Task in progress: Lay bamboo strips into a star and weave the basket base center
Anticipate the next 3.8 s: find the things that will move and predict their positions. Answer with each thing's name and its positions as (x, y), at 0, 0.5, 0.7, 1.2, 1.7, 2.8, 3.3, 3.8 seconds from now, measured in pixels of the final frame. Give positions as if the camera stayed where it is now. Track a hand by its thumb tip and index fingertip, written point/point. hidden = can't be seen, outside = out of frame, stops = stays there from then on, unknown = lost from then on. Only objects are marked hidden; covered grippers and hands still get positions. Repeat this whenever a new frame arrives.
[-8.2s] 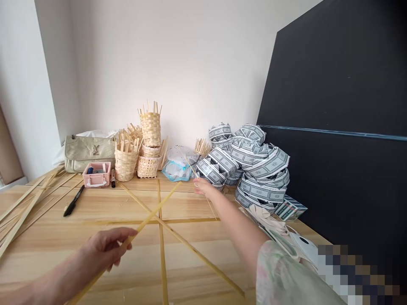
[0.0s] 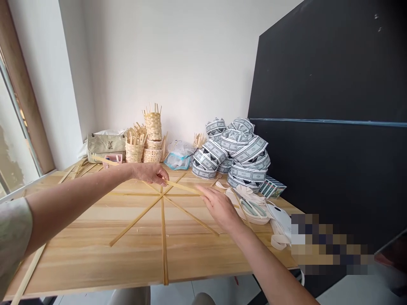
pale bamboo strip: (162, 180) (160, 193) (159, 190) (155, 183) (158, 192) stops
left hand: (165, 187)/(166, 187) (144, 191)/(148, 193) (139, 195)/(145, 193) (139, 188)/(145, 187) (145, 192)/(151, 191) (146, 196)/(153, 196) stops
right hand: (204, 196)/(194, 186) (207, 193)/(200, 194) (196, 183)/(192, 184) (184, 201)/(181, 207) (216, 244)/(211, 254) (202, 221)/(195, 224) (191, 199)/(190, 197) (191, 201)/(191, 203)

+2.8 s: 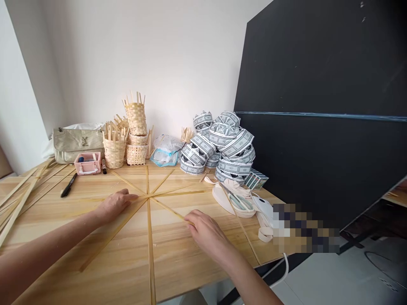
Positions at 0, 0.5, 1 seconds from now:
right hand: (191, 224)/(185, 228) (180, 199)/(178, 196) (180, 202)/(180, 203)

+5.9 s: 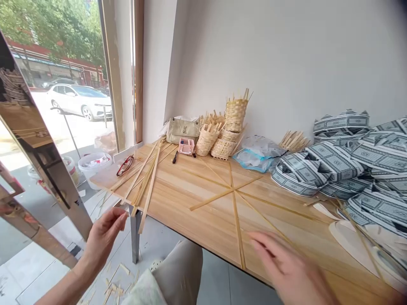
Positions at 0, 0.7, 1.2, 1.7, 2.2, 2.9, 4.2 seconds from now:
bunch of yellow bamboo strips: (145, 182) (145, 182) (145, 174) (145, 180) (145, 178) (139, 189) (147, 192)
left hand: (130, 217)/(127, 223) (127, 208)/(132, 202) (134, 208)/(135, 196) (140, 208)/(139, 211) (138, 204)/(138, 198) (138, 208)/(139, 199) (143, 207)/(145, 203)

